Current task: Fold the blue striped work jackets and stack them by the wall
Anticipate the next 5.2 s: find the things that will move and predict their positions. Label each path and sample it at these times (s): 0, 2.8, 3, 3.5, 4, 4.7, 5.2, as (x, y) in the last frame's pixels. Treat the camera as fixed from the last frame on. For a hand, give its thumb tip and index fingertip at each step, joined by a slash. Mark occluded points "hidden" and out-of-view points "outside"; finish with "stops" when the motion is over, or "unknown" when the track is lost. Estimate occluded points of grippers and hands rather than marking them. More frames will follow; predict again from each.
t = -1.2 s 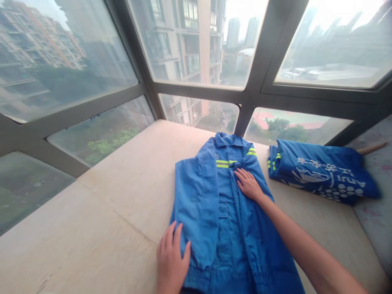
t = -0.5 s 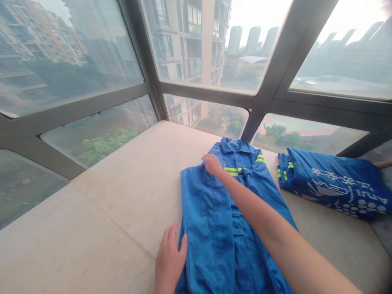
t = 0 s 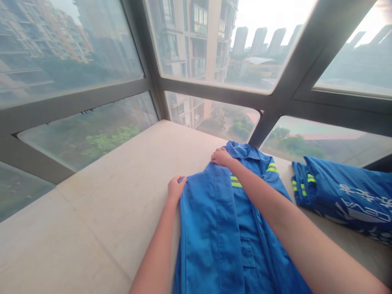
blue work jacket with yellow stripes: (238, 222) (261, 243) (264, 248) (263, 249) (265, 261) (263, 264) (272, 268)
right hand: (212, 161)/(212, 162) (243, 189)/(237, 179) (257, 201)/(248, 191) outside outside outside (280, 237)/(274, 231)

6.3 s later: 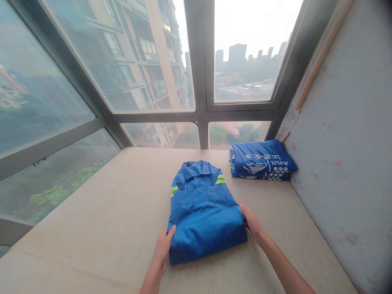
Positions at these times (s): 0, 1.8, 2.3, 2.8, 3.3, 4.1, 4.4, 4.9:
blue work jacket with yellow stripes: (205, 214) (207, 229) (204, 230) (208, 234) (209, 237) (204, 206) (205, 197) (206, 209)
left hand: (177, 226)/(178, 225) (174, 225)/(174, 224) (182, 235)/(178, 218) (183, 254)/(188, 236) (169, 254)/(185, 250) (174, 209)/(176, 207) (178, 198)/(179, 200) (180, 215)/(178, 220)
right hand: (238, 207)/(234, 205) (230, 208)/(229, 201) (225, 220)/(220, 205) (233, 237)/(226, 222) (246, 239)/(233, 237) (237, 200)/(232, 200) (233, 189)/(230, 194) (239, 209)/(243, 207)

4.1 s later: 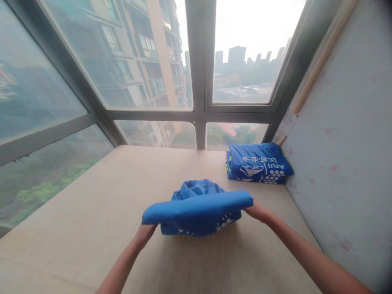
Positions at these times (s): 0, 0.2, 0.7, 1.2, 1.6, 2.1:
blue work jacket with yellow stripes: (198, 209) (200, 199) (201, 212) (212, 238) (232, 215) (264, 145)
left hand: (167, 212)/(169, 209) (172, 200)/(172, 202) (173, 218)/(171, 222) (178, 246)/(174, 245) (197, 226)/(191, 220) (237, 155)/(234, 152)
right hand: (233, 203)/(227, 203) (228, 191)/(225, 197) (234, 211)/(238, 209) (252, 245)/(252, 236) (277, 231)/(277, 220) (296, 151)/(300, 147)

